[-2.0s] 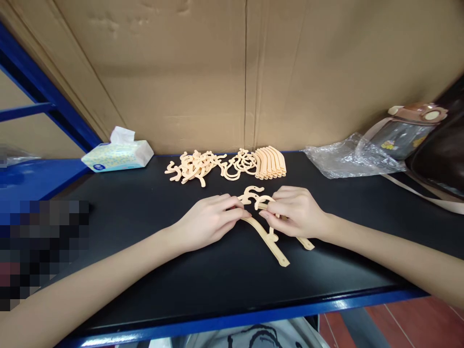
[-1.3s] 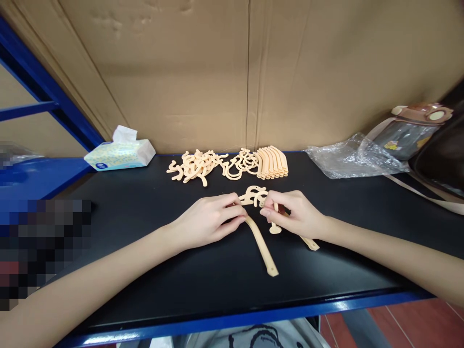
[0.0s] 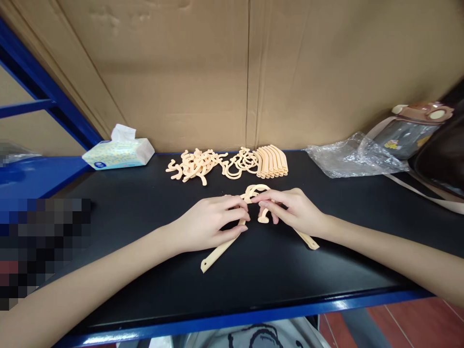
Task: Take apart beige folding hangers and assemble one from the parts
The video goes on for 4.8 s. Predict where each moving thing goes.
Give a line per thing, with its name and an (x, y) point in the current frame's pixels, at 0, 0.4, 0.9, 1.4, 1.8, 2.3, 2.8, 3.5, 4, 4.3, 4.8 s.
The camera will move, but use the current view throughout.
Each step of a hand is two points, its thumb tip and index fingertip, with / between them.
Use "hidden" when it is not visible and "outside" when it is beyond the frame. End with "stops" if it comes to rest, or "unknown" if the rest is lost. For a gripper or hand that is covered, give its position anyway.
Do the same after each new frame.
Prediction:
beige hanger arm: (223, 246) (224, 246) (224, 246) (224, 244) (225, 244) (225, 243) (225, 243) (221, 239) (231, 228) (232, 224) (232, 223)
beige hanger hook: (264, 203) (264, 204) (264, 205) (263, 206) (263, 206) (264, 206) (264, 207) (268, 193) (264, 191) stops
left hand: (245, 227)/(248, 225) (246, 226)/(250, 222) (246, 226)/(250, 222) (246, 225)/(250, 220) (245, 224)/(250, 220) (245, 223)/(249, 219) (245, 222)/(248, 220) (247, 229)/(248, 227) (248, 229)/(256, 219) (248, 225)/(252, 210) (246, 222)/(251, 211)
right hand: (263, 205)/(252, 204) (263, 207)/(252, 207) (263, 208)/(252, 208) (263, 208)/(252, 208) (263, 210)/(251, 210) (263, 210)/(251, 210) (263, 210)/(251, 211) (265, 202)/(260, 195) (266, 201)/(256, 201) stops

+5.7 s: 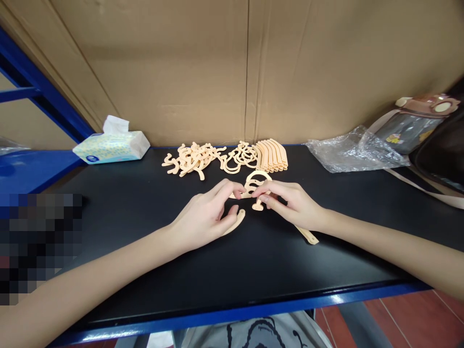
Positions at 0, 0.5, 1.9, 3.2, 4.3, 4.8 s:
beige hanger arm: (231, 227) (232, 222) (218, 211) (220, 216) (224, 218) (224, 217)
left hand: (238, 209)/(244, 197) (244, 221)/(229, 216) (239, 221)/(237, 227) (242, 223)/(239, 226) (245, 229)/(241, 227) (244, 227)/(240, 222)
right hand: (263, 199)/(253, 198) (264, 199)/(254, 198) (263, 202)/(254, 203) (262, 205)/(253, 206) (260, 209)/(250, 211) (260, 210)/(250, 210)

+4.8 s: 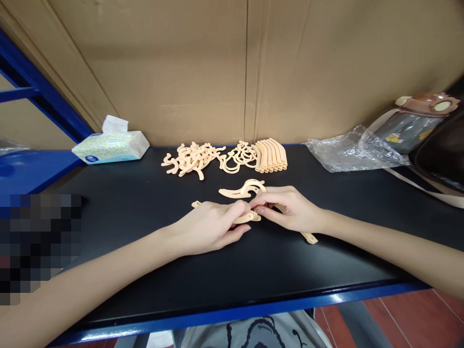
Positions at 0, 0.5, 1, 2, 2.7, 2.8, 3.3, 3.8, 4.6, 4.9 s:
beige hanger arm: (223, 217) (222, 217) (222, 218) (220, 218) (216, 210) stops
beige hanger hook: (259, 196) (260, 195) (260, 197) (266, 186) (260, 196) (260, 198) (259, 203) (261, 208) (265, 205) (264, 206)
left hand: (244, 227)/(239, 222) (245, 226)/(240, 226) (244, 228)/(246, 219) (243, 224)/(261, 201) (243, 216)/(250, 204) (244, 215)/(247, 209) (243, 214)/(240, 214) (239, 210)/(236, 209) (244, 216)/(239, 207) (244, 215)/(239, 208)
right hand: (259, 210)/(249, 210) (261, 205)/(250, 206) (260, 208)/(250, 208) (267, 193)/(255, 192) (260, 206)/(247, 196) (259, 208)/(245, 199) (260, 208)/(245, 198) (258, 212)/(245, 194) (258, 216)/(262, 211) (257, 217)/(263, 212)

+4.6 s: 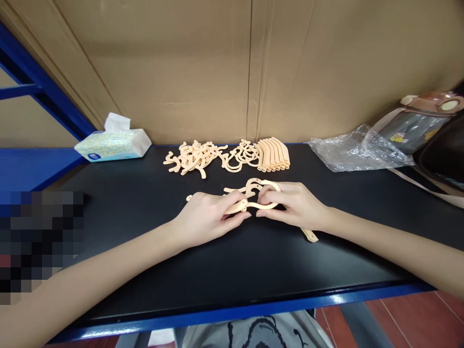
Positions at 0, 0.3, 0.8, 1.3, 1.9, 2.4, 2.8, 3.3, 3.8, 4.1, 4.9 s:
left hand: (246, 214)/(242, 206) (246, 213)/(241, 207) (245, 214)/(240, 209) (246, 214)/(238, 210) (243, 212)/(233, 216) (245, 218)/(234, 216) (243, 216)/(245, 209) (243, 216)/(245, 207) (242, 213)/(248, 204) (242, 215)/(248, 205) (244, 215)/(251, 198)

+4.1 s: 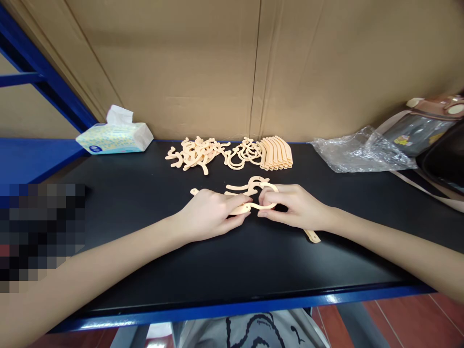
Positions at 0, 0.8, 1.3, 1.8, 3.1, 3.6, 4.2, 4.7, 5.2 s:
left hand: (244, 212)/(250, 203) (246, 213)/(254, 196) (245, 207)/(244, 199) (246, 206)/(241, 201) (242, 206)/(243, 203) (245, 213)/(247, 210) (249, 213)/(242, 211) (247, 211)/(247, 204) (248, 212)/(245, 207)
right hand: (261, 215)/(268, 214) (263, 212)/(269, 214) (262, 211)/(272, 213) (262, 211)/(273, 213) (262, 215)/(271, 216) (263, 220)/(276, 219) (264, 211)/(266, 212) (265, 207)/(271, 210) (264, 208)/(271, 211)

